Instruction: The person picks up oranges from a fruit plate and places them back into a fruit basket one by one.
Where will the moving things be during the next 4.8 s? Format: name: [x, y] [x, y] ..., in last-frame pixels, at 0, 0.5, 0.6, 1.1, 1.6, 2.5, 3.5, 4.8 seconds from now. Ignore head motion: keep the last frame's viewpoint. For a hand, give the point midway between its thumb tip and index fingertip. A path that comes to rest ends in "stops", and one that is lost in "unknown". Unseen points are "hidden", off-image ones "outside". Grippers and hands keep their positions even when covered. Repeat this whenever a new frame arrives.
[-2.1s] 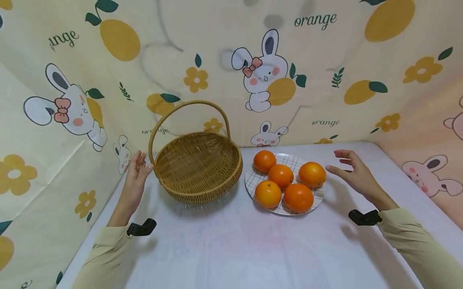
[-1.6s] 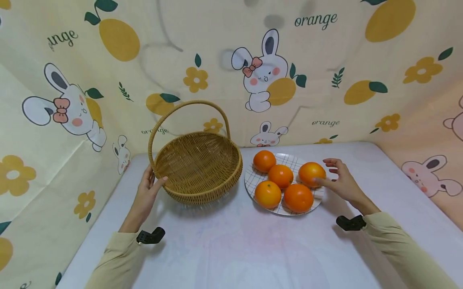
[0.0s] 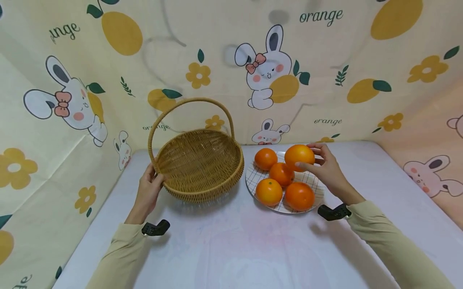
orange: [300, 157] [270, 150] [263, 149] [226, 149] [206, 147] [190, 151] [195, 170] [203, 176]
right hand: [307, 153] [278, 145] [269, 145] [232, 144] [212, 141] [195, 147] [200, 166] [202, 169]

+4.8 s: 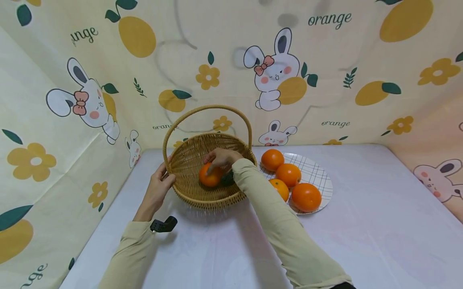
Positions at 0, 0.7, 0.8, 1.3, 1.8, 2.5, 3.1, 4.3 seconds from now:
right hand: [209, 169] [209, 170] [209, 170] [207, 160] [202, 147] [240, 139] [285, 151] [307, 194]

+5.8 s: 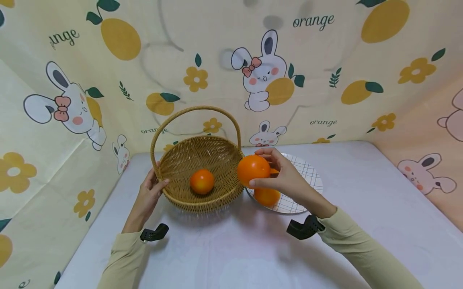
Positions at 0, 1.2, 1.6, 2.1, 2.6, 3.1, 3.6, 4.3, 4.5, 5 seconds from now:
orange: [254, 171] [210, 148] [203, 147] [200, 148] [199, 155] [197, 159] [198, 167] [200, 170] stops
right hand: [257, 166] [213, 142] [205, 141] [202, 143] [201, 150] [200, 155] [199, 161] [199, 164] [199, 162] [192, 149]

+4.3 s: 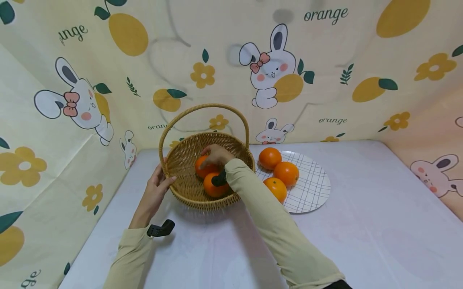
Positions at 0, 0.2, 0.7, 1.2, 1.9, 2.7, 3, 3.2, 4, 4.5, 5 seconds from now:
orange: [286, 173] [286, 173] [286, 173] [286, 173] [286, 173] [286, 173] [286, 173] [286, 173] [287, 174] [292, 161] [271, 155]
right hand: [204, 161] [205, 159] [198, 146] [200, 140] [250, 127] [292, 147] [293, 156] [294, 160] [293, 169] [299, 156] [279, 150]

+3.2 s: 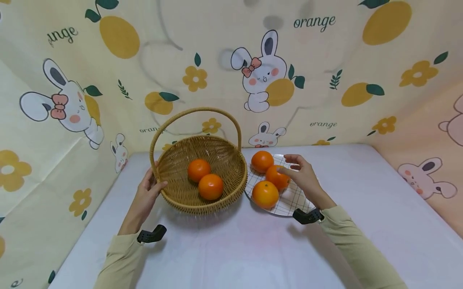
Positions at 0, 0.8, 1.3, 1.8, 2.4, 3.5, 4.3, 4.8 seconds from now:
orange: [278, 177] [279, 177] [283, 163] [262, 158] [225, 156] [181, 164] [181, 176] [183, 184]
right hand: [285, 163] [285, 172] [291, 158] [271, 153] [233, 152] [187, 160] [185, 174] [187, 181]

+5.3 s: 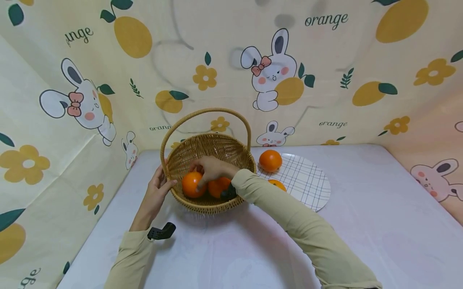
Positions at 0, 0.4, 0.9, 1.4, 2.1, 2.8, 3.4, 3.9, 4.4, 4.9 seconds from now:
yellowish orange: [277, 186] [277, 186] [277, 186] [277, 186] [277, 186] [277, 186] [274, 193] [274, 192] [279, 177] [264, 161]
right hand: [198, 181] [197, 179] [197, 178] [194, 166] [235, 136] [277, 159] [280, 185] [279, 189] [284, 175] [269, 159]

